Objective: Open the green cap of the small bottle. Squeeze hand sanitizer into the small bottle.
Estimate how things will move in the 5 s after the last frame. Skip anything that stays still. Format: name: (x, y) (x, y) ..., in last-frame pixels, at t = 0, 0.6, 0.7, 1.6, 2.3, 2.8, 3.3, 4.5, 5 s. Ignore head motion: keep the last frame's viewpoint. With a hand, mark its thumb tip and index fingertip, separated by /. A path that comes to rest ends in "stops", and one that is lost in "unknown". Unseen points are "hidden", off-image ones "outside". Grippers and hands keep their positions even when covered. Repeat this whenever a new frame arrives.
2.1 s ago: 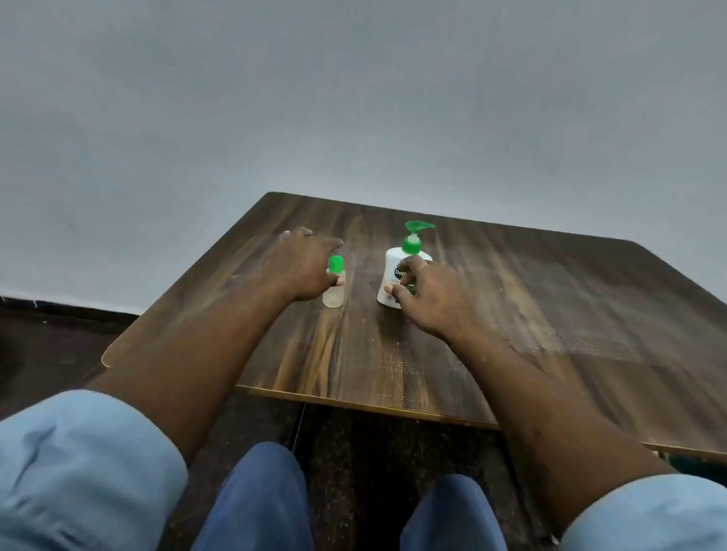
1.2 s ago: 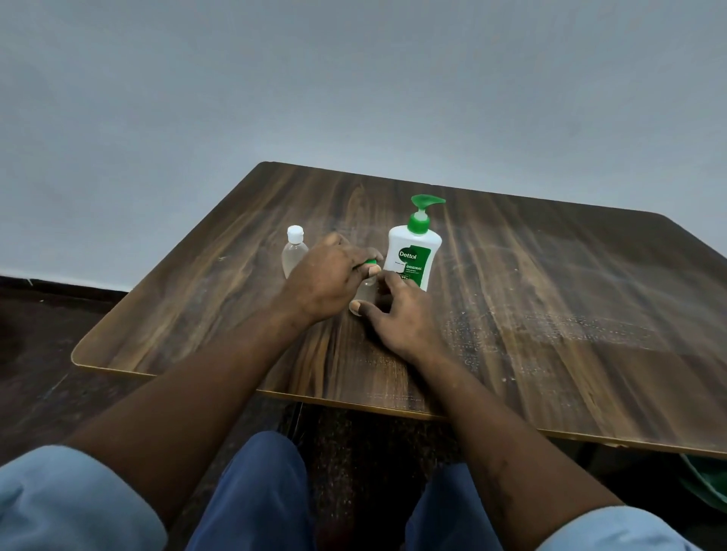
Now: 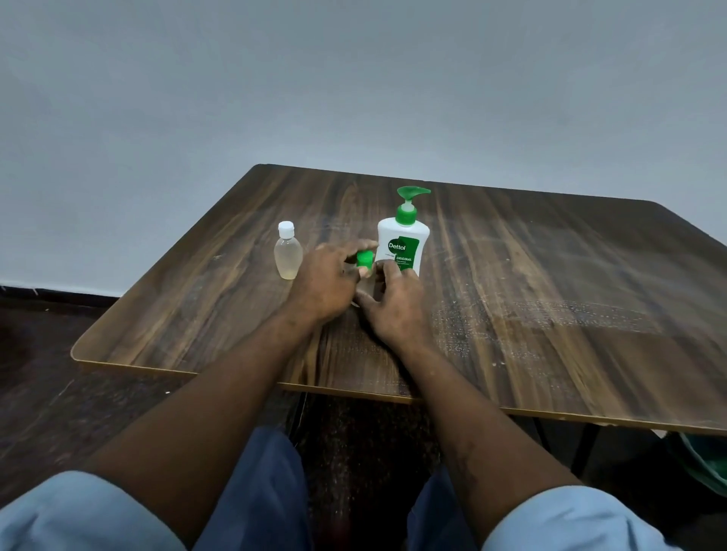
small clear plastic bottle: (365, 286) (366, 285) (366, 286) (366, 285) (361, 281) (362, 280) (362, 279) (364, 273) (369, 254)
green bottle cap: (365, 258) (366, 254) (366, 255) (364, 255) (339, 239) hidden hidden (294, 292) (294, 292)
left hand: (363, 270)/(373, 242) (373, 266)/(374, 242) (381, 266)/(375, 248) (372, 267)/(374, 236) (348, 240)/(339, 236) (310, 290)/(304, 283) (321, 288)/(317, 278) (376, 279)/(359, 259) (385, 252)/(365, 241)
right hand: (354, 289)/(376, 268) (354, 287)/(376, 272) (354, 288)/(375, 273) (355, 286)/(373, 272) (346, 288)/(374, 273) (344, 288)/(372, 272) (342, 289)/(369, 274) (395, 252)/(405, 221) (394, 238)/(421, 204)

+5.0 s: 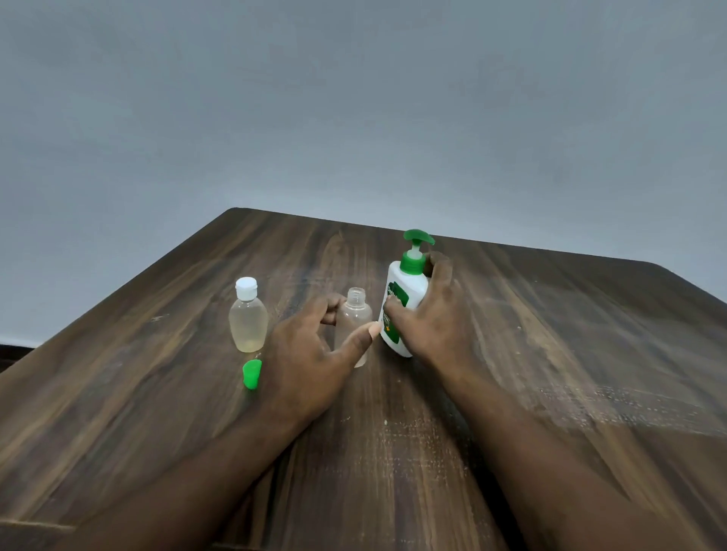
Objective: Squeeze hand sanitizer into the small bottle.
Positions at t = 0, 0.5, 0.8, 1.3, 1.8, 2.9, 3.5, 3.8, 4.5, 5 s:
small clear plastic bottle: (354, 324) (383, 283) (391, 267) (390, 271) (403, 267) (393, 257) (395, 264) stops
white and green Dettol pump bottle: (403, 300) (409, 300) (420, 294) stops
left hand: (377, 323)/(351, 306) (400, 284)/(382, 269) (408, 265)/(393, 253) (404, 270)/(393, 240) (413, 275)/(400, 240) (387, 263)/(387, 249) (375, 259)/(391, 269) (372, 256)/(388, 266) (382, 259)/(395, 268) (380, 262)/(397, 266)
right hand: (387, 301)/(420, 259) (389, 301)/(411, 245) (391, 301)/(430, 241) (393, 288)/(452, 216) (393, 293)/(443, 220) (391, 293)/(443, 228) (392, 289)/(442, 225) (389, 285)/(442, 222) (401, 283)/(442, 237) (397, 281)/(441, 219)

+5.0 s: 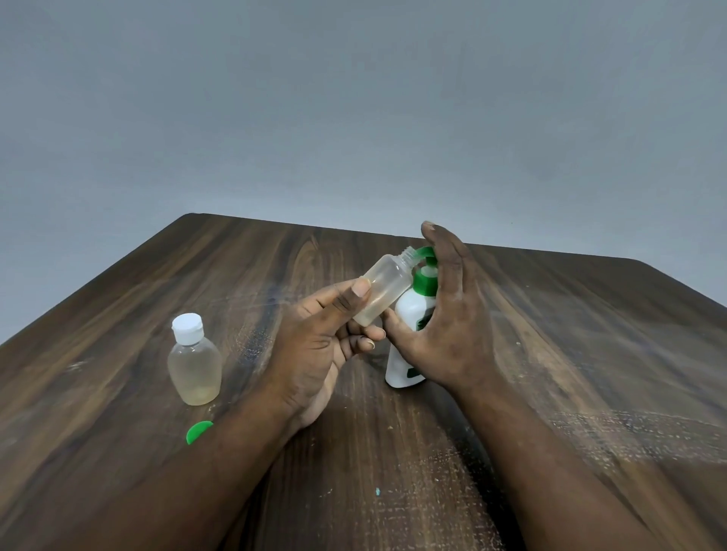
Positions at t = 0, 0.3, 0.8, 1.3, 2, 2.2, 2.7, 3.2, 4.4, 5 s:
left hand: (362, 287)/(383, 289) (354, 280)/(379, 294) (353, 280)/(377, 297) (355, 279)/(382, 299) (360, 280)/(385, 298) (360, 283)/(383, 297) (359, 280)/(387, 301) (362, 283)/(389, 303) stops
right hand: (383, 305)/(433, 229) (375, 305)/(426, 238) (382, 303)/(424, 251) (378, 303)/(431, 242) (379, 301)/(431, 243) (380, 302)/(426, 253) (388, 308)/(428, 244) (388, 311)/(429, 241) (389, 313)/(423, 250) (382, 310)/(423, 254)

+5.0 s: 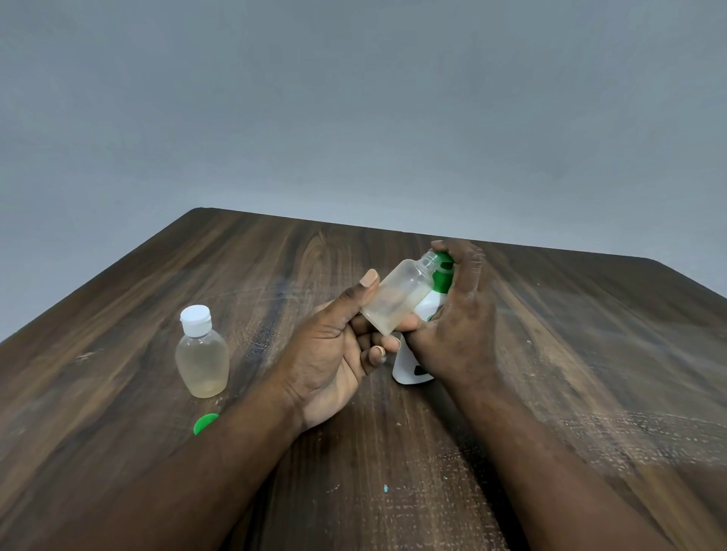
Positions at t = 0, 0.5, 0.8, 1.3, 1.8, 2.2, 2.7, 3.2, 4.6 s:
right hand: (392, 305)/(434, 249) (399, 305)/(434, 245) (401, 304)/(439, 240) (396, 300)/(430, 253) (405, 302)/(434, 247) stops

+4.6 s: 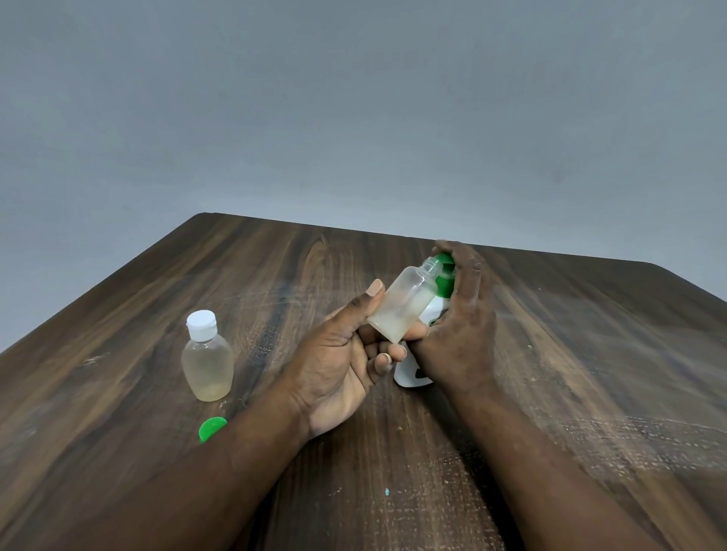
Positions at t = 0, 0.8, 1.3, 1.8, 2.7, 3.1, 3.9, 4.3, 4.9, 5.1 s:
right hand: (405, 308)/(439, 250) (403, 308)/(438, 248) (403, 307)/(439, 246) (407, 306)/(437, 249) (405, 306)/(438, 248) (404, 304)/(442, 243) (408, 308)/(435, 253) (405, 306)/(444, 238) (403, 304)/(443, 235) (406, 306)/(436, 249)

